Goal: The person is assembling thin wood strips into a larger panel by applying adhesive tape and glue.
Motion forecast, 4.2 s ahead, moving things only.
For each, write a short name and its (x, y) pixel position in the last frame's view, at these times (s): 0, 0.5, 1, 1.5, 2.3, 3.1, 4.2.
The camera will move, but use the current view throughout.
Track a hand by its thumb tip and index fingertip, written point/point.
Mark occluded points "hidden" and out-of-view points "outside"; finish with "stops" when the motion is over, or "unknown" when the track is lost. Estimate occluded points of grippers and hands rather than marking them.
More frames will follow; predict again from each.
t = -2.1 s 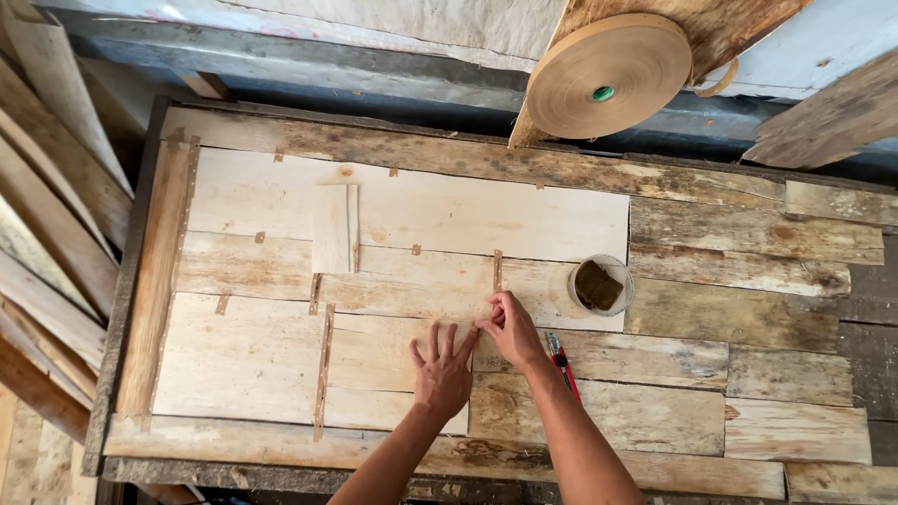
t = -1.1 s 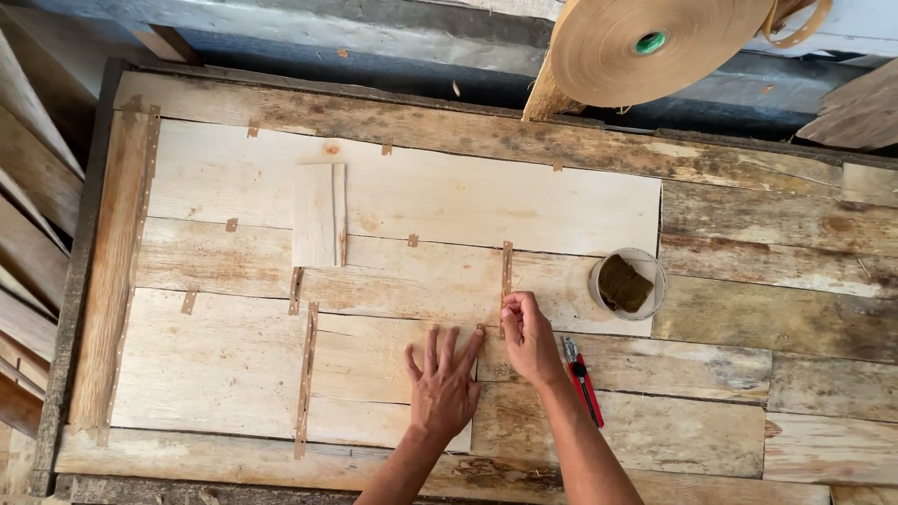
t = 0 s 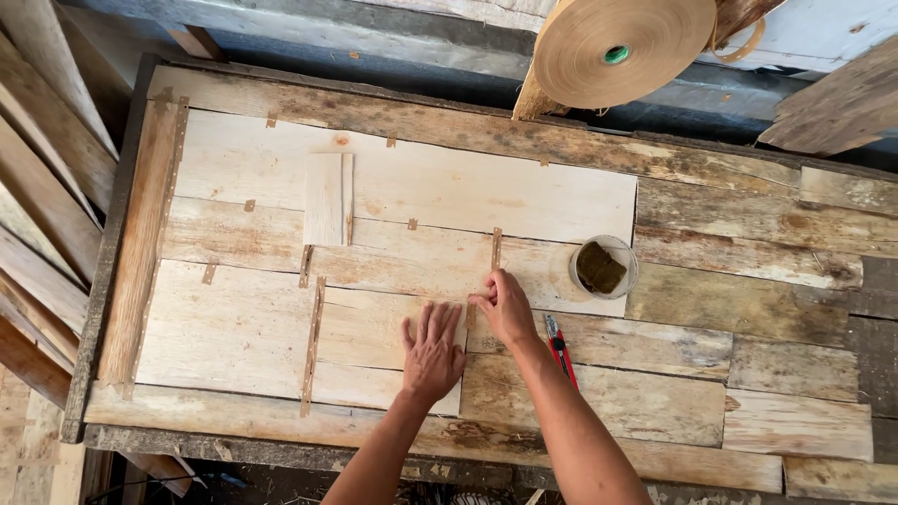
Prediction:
right hand: (470, 299)/(489, 286) (463, 333)/(479, 296) (468, 322)/(492, 319) (461, 329)/(492, 316) (465, 325)/(491, 313) (464, 302)/(495, 313) (476, 327)/(486, 325)

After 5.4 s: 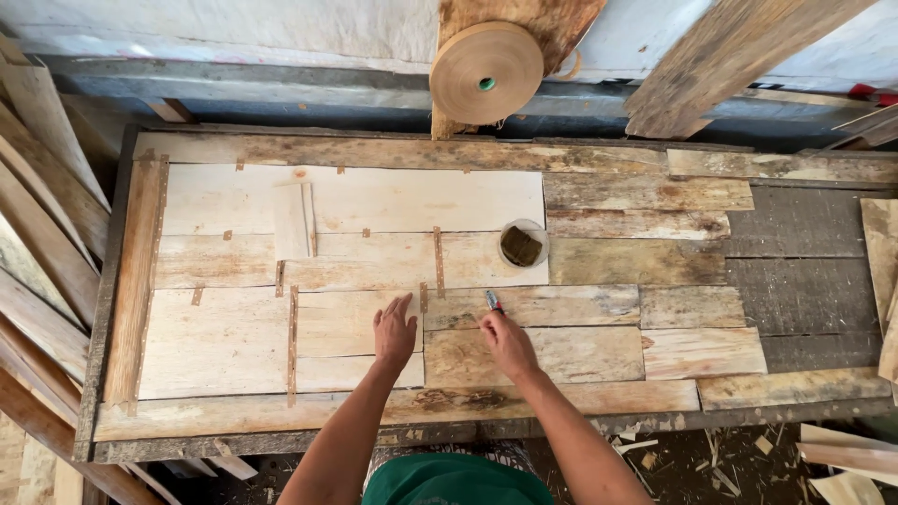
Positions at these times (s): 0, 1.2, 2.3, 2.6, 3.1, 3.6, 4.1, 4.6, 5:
clear plastic cup with sponge: (523, 244) (511, 239) (555, 211) stops
large roll of brown paper tape: (485, 77) (485, 77) (485, 77) (485, 77) (485, 77) (465, 77) (463, 77) (463, 77) (469, 66)
long curled strip of paper tape: hidden hidden hidden hidden (480, 155) (454, 152) (461, 151) (474, 175) (486, 194)
left hand: (413, 318)/(409, 294) (497, 310)/(479, 300) (480, 196)/(480, 222) (474, 178)/(480, 197) (444, 169)/(458, 198) (470, 168)/(470, 194) (446, 181)/(449, 190) (486, 220)/(486, 232) (487, 78)/(462, 44)
right hand: (483, 328)/(487, 323) (520, 250)/(519, 243) (552, 124)/(547, 109) (533, 85)/(530, 69) (508, 167)/(501, 167) (501, 127)/(497, 115) (506, 174)/(497, 165) (513, 103)/(530, 94) (517, 84)/(516, 86)

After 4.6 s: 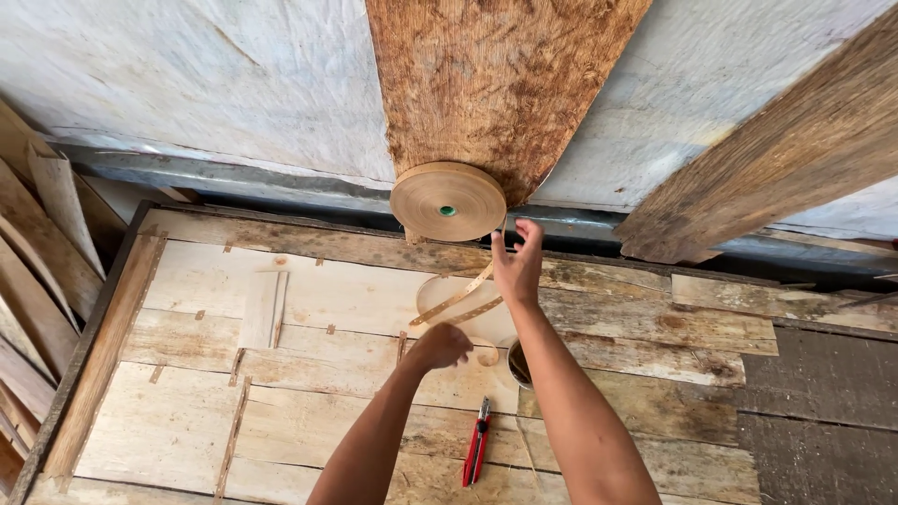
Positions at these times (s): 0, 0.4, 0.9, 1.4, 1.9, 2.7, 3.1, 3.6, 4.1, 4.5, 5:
long curled strip of paper tape: (446, 302) (456, 324) (424, 288) (429, 292) (430, 295) (428, 297) (426, 295) (452, 291) (446, 324) (326, 371) (302, 389)
left hand: (466, 337)/(466, 349) (452, 225)/(426, 193) (481, 243)/(477, 235) (491, 237)/(494, 237) (493, 246)/(491, 246) (479, 266)/(478, 268) (475, 273)/(476, 272) (473, 329)/(470, 330) (386, 384)/(386, 381) (249, 397)/(242, 372) (420, 442)/(421, 416)
right hand: (496, 233)/(516, 224) (501, 216)/(503, 214) (499, 227)/(501, 228) (494, 230)/(496, 234) (498, 231)/(496, 240) (494, 237)/(498, 228) (489, 250)/(503, 239) (481, 320)/(474, 324) (519, 366)/(510, 368) (467, 400)/(470, 391) (433, 430)/(430, 429)

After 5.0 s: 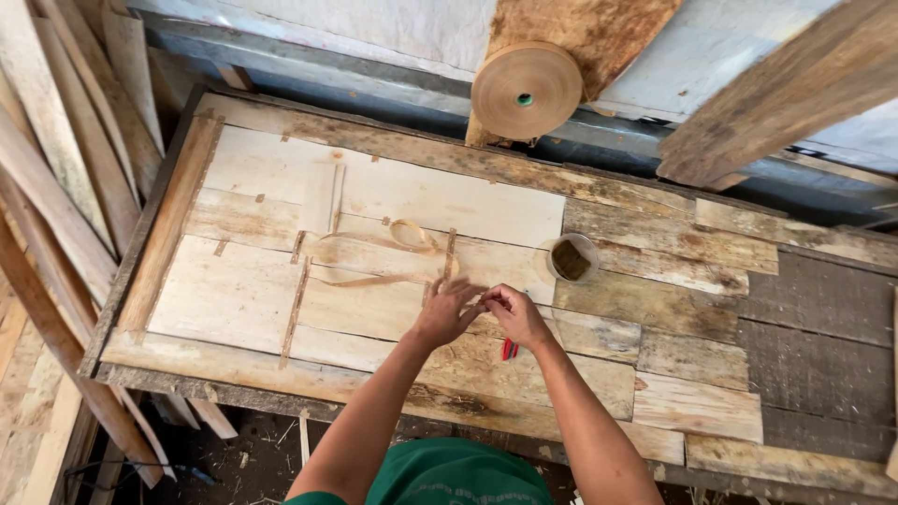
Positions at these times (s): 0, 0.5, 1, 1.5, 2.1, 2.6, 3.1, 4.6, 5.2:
clear plastic cup with sponge: (572, 258) (572, 258) (572, 258) (572, 258) (572, 258) (572, 258) (572, 258) (571, 264) (534, 265)
long curled strip of paper tape: (372, 258) (397, 274) (392, 269) (387, 272) (389, 264) (397, 267) stops
short straight strip of paper tape: hidden hidden hidden hidden (488, 290) (496, 281) (484, 282) (475, 284) (500, 270)
left hand: (481, 306)/(481, 286) (459, 304)/(451, 308) (452, 297)/(449, 299) (452, 286)/(450, 287) (423, 249)/(422, 232) (496, 290)/(487, 280) (485, 293)/(483, 297) (471, 292)/(470, 293) (496, 278)/(489, 276)
right hand: (487, 302)/(484, 302) (566, 299)/(574, 283) (469, 298)/(470, 295) (462, 285)/(461, 292) (485, 290)/(487, 284) (505, 283)/(510, 276) (550, 297)/(550, 294) (578, 277)/(571, 283) (548, 279)/(557, 273)

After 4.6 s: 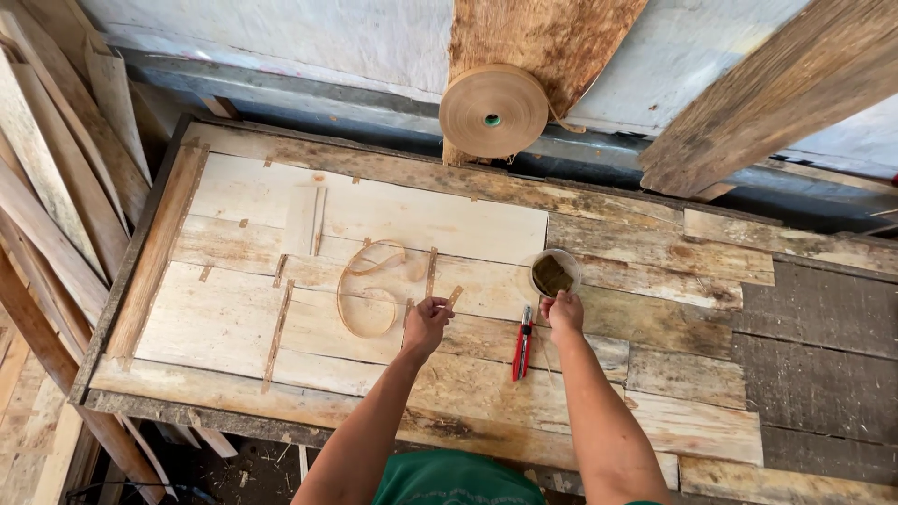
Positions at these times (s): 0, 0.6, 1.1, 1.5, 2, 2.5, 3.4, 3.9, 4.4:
clear plastic cup with sponge: (554, 274) (514, 276) stops
short straight strip of paper tape: (453, 297) (478, 283) (513, 279) (528, 261) (515, 266) (517, 268) (480, 292) stops
left hand: (449, 306)/(450, 307) (474, 291)/(468, 290) (499, 295)/(496, 291) (501, 278)/(499, 287) (509, 271)/(496, 269) (497, 275)/(490, 267) (454, 308)/(455, 299) (449, 319)/(451, 312) (448, 320)/(449, 314)
right hand: (562, 287)/(555, 293) (527, 291)/(538, 284) (515, 276)/(511, 280) (532, 258)/(549, 254) (501, 273)/(532, 269) (499, 274)/(534, 266) (504, 273)/(526, 274) (516, 265)/(528, 274) (511, 262)/(518, 259)

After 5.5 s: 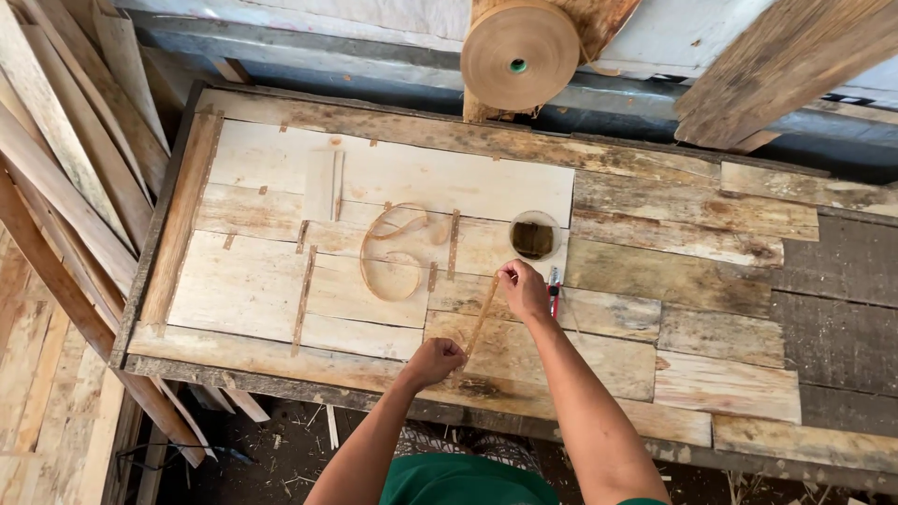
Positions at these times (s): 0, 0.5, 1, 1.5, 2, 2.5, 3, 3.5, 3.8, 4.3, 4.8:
short straight strip of paper tape: (481, 317) (438, 341) stops
left hand: (464, 357)/(458, 362) (430, 377)/(427, 383) (429, 378)/(430, 387) (428, 379)/(429, 385) (423, 344)/(417, 346) (423, 330)/(429, 305) stops
right hand: (500, 271)/(504, 271) (450, 292)/(456, 290) (445, 291)/(449, 290) (443, 291)/(448, 292) (453, 287)/(459, 278) (449, 286)/(462, 287) (442, 288)/(461, 288) stops

